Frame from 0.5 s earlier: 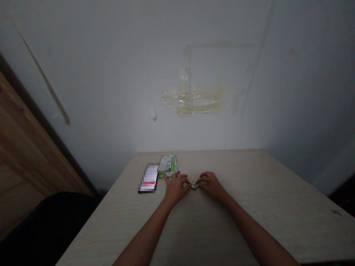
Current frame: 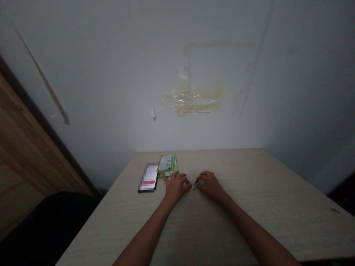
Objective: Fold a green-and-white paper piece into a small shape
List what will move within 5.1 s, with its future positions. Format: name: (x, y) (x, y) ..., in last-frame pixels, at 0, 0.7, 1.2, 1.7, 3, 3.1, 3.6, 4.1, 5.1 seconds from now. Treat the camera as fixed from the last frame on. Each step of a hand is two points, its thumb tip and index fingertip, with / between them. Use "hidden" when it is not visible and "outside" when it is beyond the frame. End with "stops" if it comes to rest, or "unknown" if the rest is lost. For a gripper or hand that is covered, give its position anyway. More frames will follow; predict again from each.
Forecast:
left hand: (190, 186)/(189, 185) (194, 186)/(190, 183) (193, 186)/(190, 180) (191, 184)/(190, 178) (188, 180)/(189, 181) stops

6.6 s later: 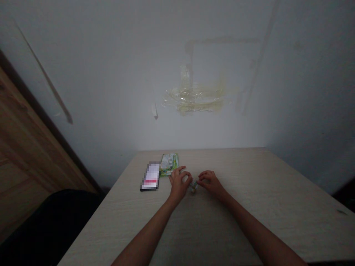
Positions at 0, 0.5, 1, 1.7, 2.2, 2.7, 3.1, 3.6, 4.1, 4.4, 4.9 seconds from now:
left hand: (190, 178)/(191, 177) (191, 181)/(191, 176) (193, 184)/(192, 183) (193, 185)/(193, 180) (194, 185)/(192, 179) (195, 185)/(193, 179) (193, 185)/(193, 179) (192, 182)/(192, 179) (195, 186)/(195, 180) stops

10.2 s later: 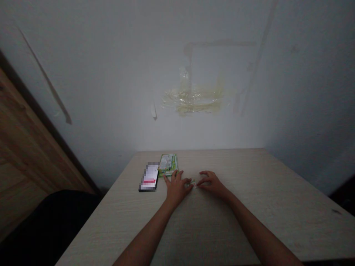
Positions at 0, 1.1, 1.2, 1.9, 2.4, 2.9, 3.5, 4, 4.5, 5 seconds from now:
right hand: (200, 187)/(198, 185) (200, 184)/(197, 179) (200, 184)/(198, 178) (199, 185)/(198, 185) (198, 187)/(198, 185) (198, 186)/(197, 185) (201, 181)/(200, 181) (200, 184)/(198, 183) (199, 186)/(198, 186) (198, 180)/(195, 177)

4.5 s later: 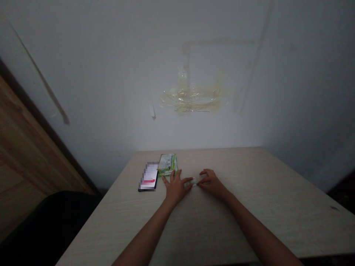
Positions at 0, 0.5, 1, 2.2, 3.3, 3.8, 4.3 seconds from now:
right hand: (199, 185)/(198, 185) (198, 179)/(195, 176) (199, 184)/(195, 182) (197, 181)/(198, 181) (196, 179)/(197, 180) stops

